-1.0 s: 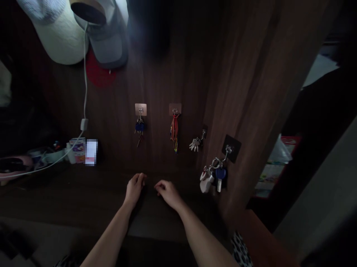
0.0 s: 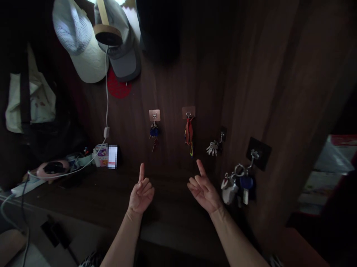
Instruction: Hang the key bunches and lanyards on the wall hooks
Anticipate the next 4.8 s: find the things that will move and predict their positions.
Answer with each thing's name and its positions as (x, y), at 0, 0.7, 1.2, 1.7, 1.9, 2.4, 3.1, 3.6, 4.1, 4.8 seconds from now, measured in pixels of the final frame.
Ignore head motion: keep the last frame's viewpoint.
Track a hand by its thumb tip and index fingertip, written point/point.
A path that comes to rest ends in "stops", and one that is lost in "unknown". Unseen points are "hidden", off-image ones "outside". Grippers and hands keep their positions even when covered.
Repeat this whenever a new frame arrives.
key bunch with blue fobs and red tag: (154, 133) (154, 133) (154, 128) (152, 124) (153, 122) (147, 114) (152, 117) (147, 121) (158, 179) (158, 179)
left hand: (143, 182)/(142, 165) (146, 159)/(148, 157) (160, 129)/(152, 127) (157, 126)/(154, 124) (158, 125)/(156, 125) (154, 116)/(151, 116) (154, 123)/(152, 123) (147, 128)/(145, 130) (170, 148)/(167, 146) (191, 128)/(186, 126)
right hand: (198, 177)/(197, 161) (182, 185)/(177, 184) (179, 191)/(174, 191) (179, 191)/(174, 191) (179, 186)/(174, 186) (166, 180)/(161, 180) (165, 183)/(160, 183) (165, 183)/(160, 183) (181, 172)/(177, 169) (192, 167)/(189, 169)

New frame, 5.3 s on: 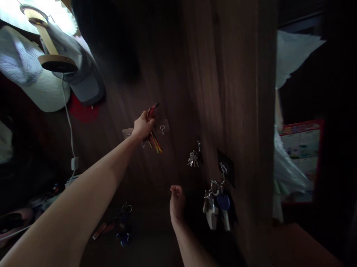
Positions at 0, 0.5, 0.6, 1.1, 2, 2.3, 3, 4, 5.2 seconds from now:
multicolored braided lanyard: (152, 130) (120, 242) stops
small silver key bunch: (194, 159) (194, 159) (194, 159) (195, 158) (187, 149) (191, 144) (139, 223) stops
large key bunch with gray fob and blue key: (216, 205) (216, 205) (216, 205) (216, 205) (216, 205) (216, 205) (216, 205) (192, 186) (177, 187)
left hand: (154, 124)/(153, 120) (156, 178)/(159, 174) (168, 172)/(170, 166) (203, 162)/(201, 159) (186, 157)/(192, 146) (188, 149)/(193, 139) (182, 204)/(183, 185) (204, 202)/(199, 180) (195, 183)/(199, 178)
right hand: (174, 187)/(171, 188) (175, 192)/(172, 190) (174, 201)/(170, 198) (186, 234)/(179, 230) (186, 234)/(179, 231) (185, 235)/(179, 232) (193, 231)/(182, 231) (226, 249)/(226, 211) (221, 199)/(213, 175)

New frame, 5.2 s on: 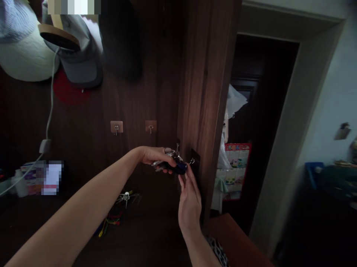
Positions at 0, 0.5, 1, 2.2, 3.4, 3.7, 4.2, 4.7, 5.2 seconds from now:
large key bunch with gray fob and blue key: (172, 162) (154, 161) (136, 191) stops
left hand: (177, 167)/(179, 166) (158, 165)/(159, 161) (118, 185)/(117, 178) (118, 197)/(120, 196) (85, 200)/(90, 196) (84, 194)/(84, 193) (80, 193)/(91, 212) (77, 193)/(91, 211) (91, 191)/(101, 198)
right hand: (191, 178)/(188, 165) (189, 185)/(188, 171) (161, 200)/(157, 193) (138, 196)/(137, 197) (148, 186)/(146, 185) (156, 179)/(157, 179) (161, 175)/(155, 194) (160, 177)/(154, 197) (142, 189)/(140, 193)

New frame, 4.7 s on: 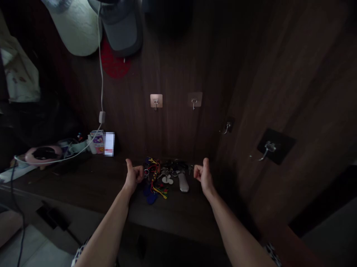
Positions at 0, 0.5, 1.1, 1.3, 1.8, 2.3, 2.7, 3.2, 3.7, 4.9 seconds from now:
key with red cord lanyard: hidden hidden hidden hidden hidden hidden hidden (161, 167) (170, 173) (181, 175)
left hand: (128, 160)/(140, 176) (139, 160)/(146, 168) (139, 171)/(140, 162) (141, 172)/(143, 166) (146, 169)/(148, 169) (151, 172)/(151, 172) (150, 164)/(148, 165) (159, 168)/(159, 168) (162, 169)/(163, 169) (167, 181)/(167, 179)
right hand: (206, 159)/(197, 177) (185, 167)/(181, 170) (172, 182)/(170, 175) (172, 181)/(170, 176) (172, 180)/(170, 176) (173, 180)/(170, 176) (174, 176)/(171, 175) (169, 174)/(166, 166) (176, 166)/(176, 169) (191, 163)/(191, 163)

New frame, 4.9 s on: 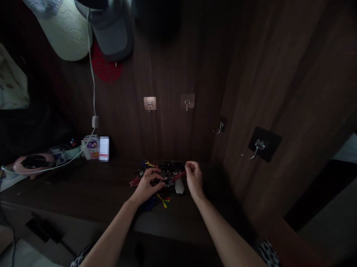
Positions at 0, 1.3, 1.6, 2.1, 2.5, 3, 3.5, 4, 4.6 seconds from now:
key with short black strap: hidden (164, 174) (169, 176) (169, 176) (169, 170) (188, 141) (187, 116) (186, 120) (187, 121)
left hand: (163, 183)/(163, 182) (159, 172)/(161, 173) (167, 181)/(170, 180) (167, 183)/(168, 184) (160, 175)/(162, 175) (146, 174)/(149, 172) stops
right hand: (187, 164)/(187, 164) (168, 172)/(167, 175) (172, 169)/(171, 171) (173, 168)/(175, 168) (175, 165)/(177, 166) (187, 137)/(190, 138) (187, 115)/(189, 116) (185, 123)/(187, 125) (185, 151)/(186, 151)

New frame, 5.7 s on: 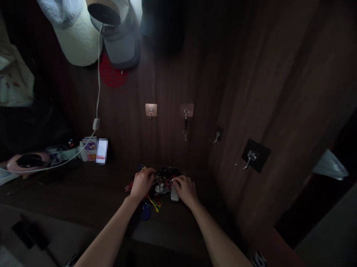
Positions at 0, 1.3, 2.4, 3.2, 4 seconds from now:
key with red cord lanyard: (171, 182) (176, 173) (179, 171) (180, 169) (186, 144)
left hand: (154, 175)/(157, 173) (166, 174)/(172, 170) (168, 175)/(170, 173) (165, 172)/(172, 175) (165, 175)/(167, 177)
right hand: (175, 182)/(172, 181) (185, 169)/(186, 168) (191, 168)/(192, 166) (188, 160)/(187, 159) (187, 132)/(189, 132)

